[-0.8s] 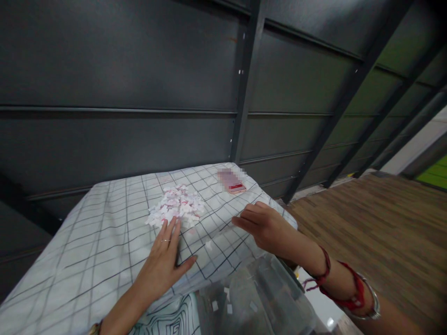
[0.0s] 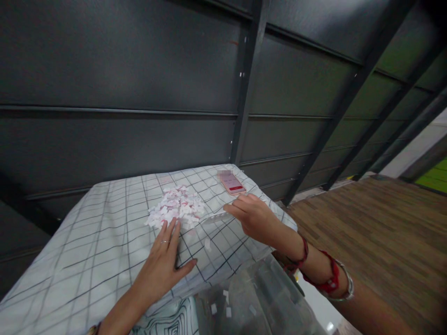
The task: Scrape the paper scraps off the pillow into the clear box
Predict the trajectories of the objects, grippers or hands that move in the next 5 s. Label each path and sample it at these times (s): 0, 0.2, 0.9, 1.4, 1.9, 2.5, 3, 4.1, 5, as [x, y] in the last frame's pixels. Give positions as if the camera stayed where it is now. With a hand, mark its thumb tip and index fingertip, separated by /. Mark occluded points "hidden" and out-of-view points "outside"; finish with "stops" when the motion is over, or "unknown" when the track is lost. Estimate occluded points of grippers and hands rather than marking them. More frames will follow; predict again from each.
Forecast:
flat slotted plastic scraper: [215, 217] [217, 231] [237, 253] [213, 216] [205, 221] [202, 225] [199, 221] [196, 225] [191, 222]
left hand: [191, 257]/[180, 223] [191, 258]/[180, 223] [193, 263]/[182, 223] [191, 256]/[180, 222] [190, 252]/[174, 221] [189, 253]/[174, 222] [188, 252]/[173, 222] [187, 250]/[169, 222] [185, 250]/[169, 223]
right hand: [240, 211]/[226, 214] [244, 219]/[230, 223] [260, 231]/[245, 239] [235, 209]/[223, 212] [227, 214]/[217, 219] [224, 216]/[215, 222] [223, 213]/[212, 216] [221, 213]/[210, 219] [211, 211]/[202, 216]

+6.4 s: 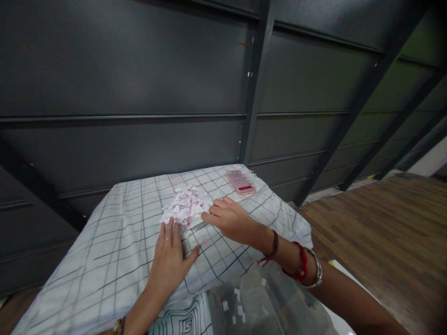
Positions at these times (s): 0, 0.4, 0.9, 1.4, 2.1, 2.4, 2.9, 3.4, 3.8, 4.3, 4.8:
flat slotted plastic scraper: [197, 226] [203, 225] [211, 227] [219, 231] [214, 232] [205, 244] [214, 247] [169, 305] [223, 215] [225, 212] [192, 224]
left hand: [196, 245]/[177, 222] [196, 246]/[178, 222] [199, 254]/[184, 221] [182, 273]/[166, 235] [178, 278]/[162, 240] [179, 279]/[163, 241] [166, 291]/[156, 251] [154, 311]/[146, 261] [166, 282]/[156, 247] [190, 256]/[168, 230] [191, 259]/[167, 234]
right hand: [213, 216]/[207, 221] [227, 214]/[215, 220] [236, 216]/[223, 222] [243, 220]/[232, 225] [238, 226]/[223, 224] [223, 239]/[214, 237] [239, 244]/[223, 233] [190, 304]/[180, 287] [247, 215]/[232, 210] [249, 212]/[233, 209] [205, 218]/[199, 220]

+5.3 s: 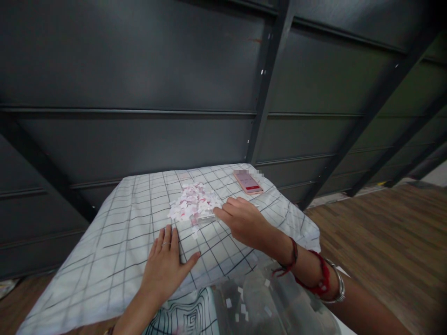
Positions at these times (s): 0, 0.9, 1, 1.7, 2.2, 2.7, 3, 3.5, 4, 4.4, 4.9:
flat slotted plastic scraper: [207, 221] [228, 222] [226, 221] [228, 241] [224, 250] [207, 270] [203, 272] [211, 262] [222, 242] [218, 234] [211, 248]
left hand: [198, 253]/[175, 229] [196, 252]/[176, 229] [197, 252]/[176, 229] [197, 252]/[176, 230] [193, 249]/[177, 228] [159, 263]/[158, 244] [160, 261]/[155, 243] [160, 259]/[149, 242] [192, 246]/[186, 223] [189, 251]/[183, 230] [188, 254]/[184, 230]
right hand: [229, 215]/[219, 217] [252, 218]/[239, 219] [252, 218]/[238, 219] [257, 237]/[238, 232] [254, 247]/[236, 245] [239, 266]/[221, 265] [238, 267]/[217, 265] [247, 258]/[225, 253] [252, 237]/[233, 233] [244, 230]/[228, 226] [241, 242]/[221, 239]

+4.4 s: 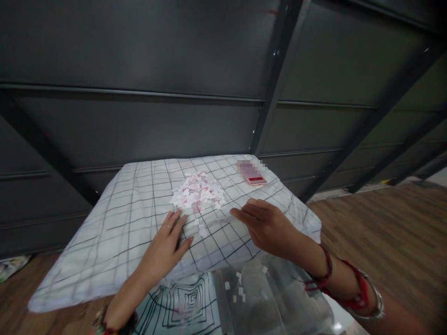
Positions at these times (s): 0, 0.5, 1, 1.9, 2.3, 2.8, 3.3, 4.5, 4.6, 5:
flat slotted plastic scraper: [220, 221] [214, 234] [211, 240] [214, 229] [219, 250] [215, 227] [230, 236] [202, 235] stops
left hand: [190, 237]/[185, 217] [189, 240]/[185, 217] [190, 241]/[185, 216] [182, 239]/[186, 226] [185, 244]/[189, 227] [185, 243]/[189, 225] [190, 249]/[193, 224] [182, 240]/[186, 227] [181, 240]/[186, 229] [184, 241]/[189, 237]
right hand: [247, 218]/[230, 214] [244, 229]/[224, 226] [242, 233]/[225, 232] [245, 225]/[226, 222] [254, 241]/[234, 244] [246, 216]/[231, 222] [254, 219]/[240, 227] [221, 228]/[211, 227] [221, 229]/[211, 229] [228, 226]/[214, 226]

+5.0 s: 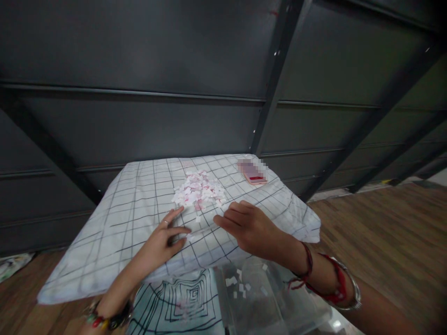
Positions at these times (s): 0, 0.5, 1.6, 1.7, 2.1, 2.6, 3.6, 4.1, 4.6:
flat slotted plastic scraper: [206, 230] [207, 232] [205, 246] [202, 244] [207, 238] [209, 225] [222, 211] [248, 230] [240, 219]
left hand: [186, 238]/[191, 234] [177, 245]/[191, 236] [168, 252]/[172, 228] [169, 251]/[172, 228] [168, 251]/[173, 228] [171, 248]/[173, 228] [193, 246]/[189, 212] [200, 248]/[199, 211] [200, 247]/[199, 210]
right hand: [229, 222]/[216, 223] [228, 224]/[217, 225] [233, 238]/[217, 239] [229, 234]/[215, 237] [236, 233]/[219, 234] [237, 221]/[220, 220] [247, 200]/[234, 207] [275, 210]/[257, 218] [266, 207]/[250, 212]

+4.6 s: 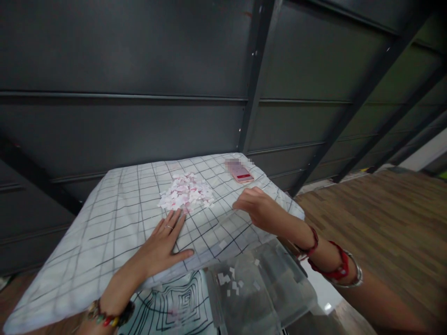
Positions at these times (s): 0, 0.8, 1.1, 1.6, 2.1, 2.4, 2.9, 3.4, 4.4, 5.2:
flat slotted plastic scraper: [226, 220] [224, 195] [216, 202] [209, 216] [206, 224] [203, 244] [202, 272] [214, 238] [227, 200] [221, 184]
right hand: [250, 205]/[235, 212] [247, 193]/[236, 198] [237, 196]/[228, 202] [233, 210]/[225, 218] [235, 214]/[224, 222] [229, 234]/[217, 243] [227, 263]/[224, 272] [244, 226]/[225, 229] [247, 198]/[237, 196] [233, 172]/[224, 174]

